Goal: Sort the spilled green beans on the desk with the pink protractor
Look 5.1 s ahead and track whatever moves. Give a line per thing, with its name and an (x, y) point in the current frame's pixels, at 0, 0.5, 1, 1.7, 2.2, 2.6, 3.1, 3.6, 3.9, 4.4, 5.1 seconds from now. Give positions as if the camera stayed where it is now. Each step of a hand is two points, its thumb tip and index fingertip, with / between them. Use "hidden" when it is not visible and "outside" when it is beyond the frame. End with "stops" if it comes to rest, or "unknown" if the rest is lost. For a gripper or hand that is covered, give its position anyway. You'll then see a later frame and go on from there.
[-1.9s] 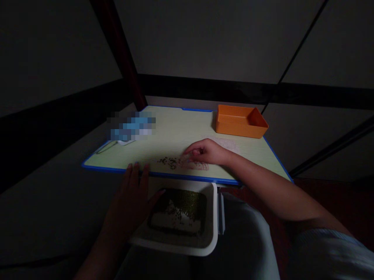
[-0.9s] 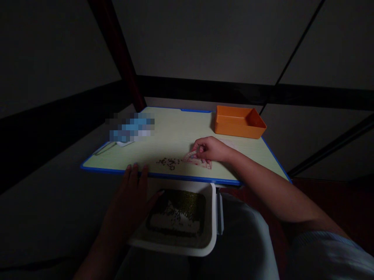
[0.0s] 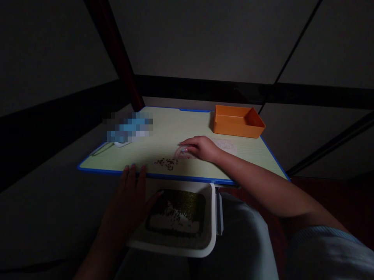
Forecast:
pink transparent protractor: (183, 152) (186, 156) (190, 157) (192, 162) (196, 167) (198, 169) (197, 169) (196, 169) (192, 167) (196, 160) (196, 156)
right hand: (184, 149)/(180, 145) (189, 151)/(182, 150) (191, 152)/(184, 151) (189, 159)/(184, 157) (191, 167)/(189, 164) (192, 169)/(189, 163) (192, 168)/(190, 163) (191, 169)/(189, 164) (187, 166)/(186, 161) (194, 156)/(194, 153) (194, 151)/(191, 149)

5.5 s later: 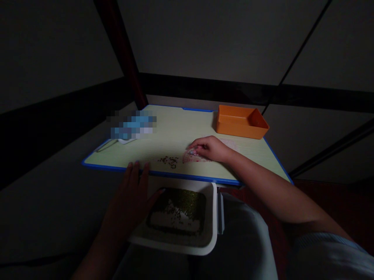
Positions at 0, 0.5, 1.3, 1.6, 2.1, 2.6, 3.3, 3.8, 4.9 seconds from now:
pink transparent protractor: (195, 156) (197, 167) (191, 162) (192, 159) (196, 152) (196, 155) (195, 157) (193, 158) (189, 156)
right hand: (194, 152)/(189, 150) (192, 166)/(189, 162) (188, 158)/(186, 154) (190, 154)/(189, 152) (194, 148)/(194, 146) (192, 150)/(192, 149) (193, 152)/(191, 151) (189, 153)/(187, 151) (188, 152)/(188, 154)

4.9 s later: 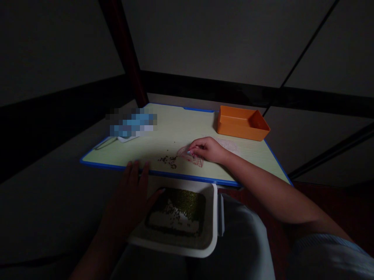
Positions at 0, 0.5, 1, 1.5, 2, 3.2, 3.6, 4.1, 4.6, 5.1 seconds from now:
pink transparent protractor: (190, 156) (188, 151) (204, 142) (200, 142) (196, 138) (177, 156) (189, 156) (199, 153) (210, 161) (208, 167)
small pile of green beans: (168, 161) (168, 161) (168, 161) (168, 161) (168, 161) (175, 165) (177, 167) stops
left hand: (164, 193)/(148, 165) (164, 193)/(148, 165) (163, 192)/(148, 165) (162, 192)/(148, 166) (161, 193)/(150, 168) (158, 197)/(140, 167) (159, 195)/(141, 166) (160, 193)/(144, 164) unknown
right hand: (189, 152)/(188, 154) (190, 151)/(184, 148) (206, 142)/(202, 141) (203, 140)/(200, 136) (201, 138)/(196, 135) (180, 151)/(170, 150) (191, 154)/(182, 151) (203, 154)/(195, 147) (214, 161)/(207, 155) (210, 168)/(204, 161)

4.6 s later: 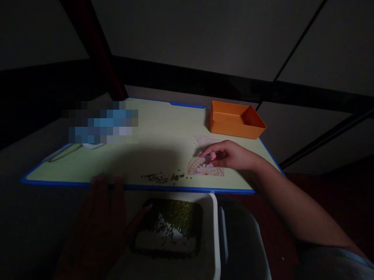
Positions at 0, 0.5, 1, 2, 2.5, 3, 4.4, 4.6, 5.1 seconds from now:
pink transparent protractor: (205, 167) (202, 176) (203, 179) (198, 174) (199, 170) (204, 173) (202, 175) stops
right hand: (209, 167)/(201, 160) (205, 177)/(198, 169) (206, 179)/(197, 170) (201, 174)/(191, 165) (203, 169)/(193, 161) (207, 173)/(198, 166) (205, 175)/(195, 168) stops

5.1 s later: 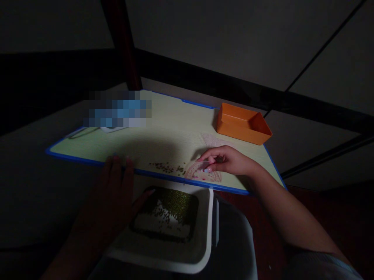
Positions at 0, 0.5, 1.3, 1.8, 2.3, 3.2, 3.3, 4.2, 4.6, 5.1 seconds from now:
pink transparent protractor: (203, 172) (201, 171) (209, 165) (206, 165) (204, 168) (200, 163) (200, 163) (206, 167) (202, 170) (205, 165)
right hand: (206, 171)/(199, 164) (204, 172)/(196, 163) (213, 164)/(206, 156) (209, 164)/(202, 156) (207, 167)/(200, 159) (203, 160)/(195, 153) (204, 160)/(195, 154) (210, 166)/(201, 161) (205, 169)/(197, 162) (210, 164)/(202, 157)

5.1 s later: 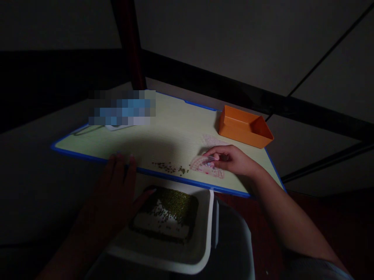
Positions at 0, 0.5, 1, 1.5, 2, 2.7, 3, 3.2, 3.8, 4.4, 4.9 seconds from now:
pink transparent protractor: (207, 166) (202, 160) (198, 153) (193, 157) (193, 161) (199, 160) (203, 158) (204, 157) (207, 164) (204, 163) (202, 164)
right hand: (211, 165)/(204, 158) (208, 158)/(201, 150) (203, 151)/(199, 142) (199, 151)/(192, 147) (200, 155)/(194, 152) (204, 156)/(198, 153) (208, 153)/(203, 150) (211, 151)/(206, 149) (210, 159)/(206, 157) (210, 158)/(206, 156) (207, 160)/(203, 156)

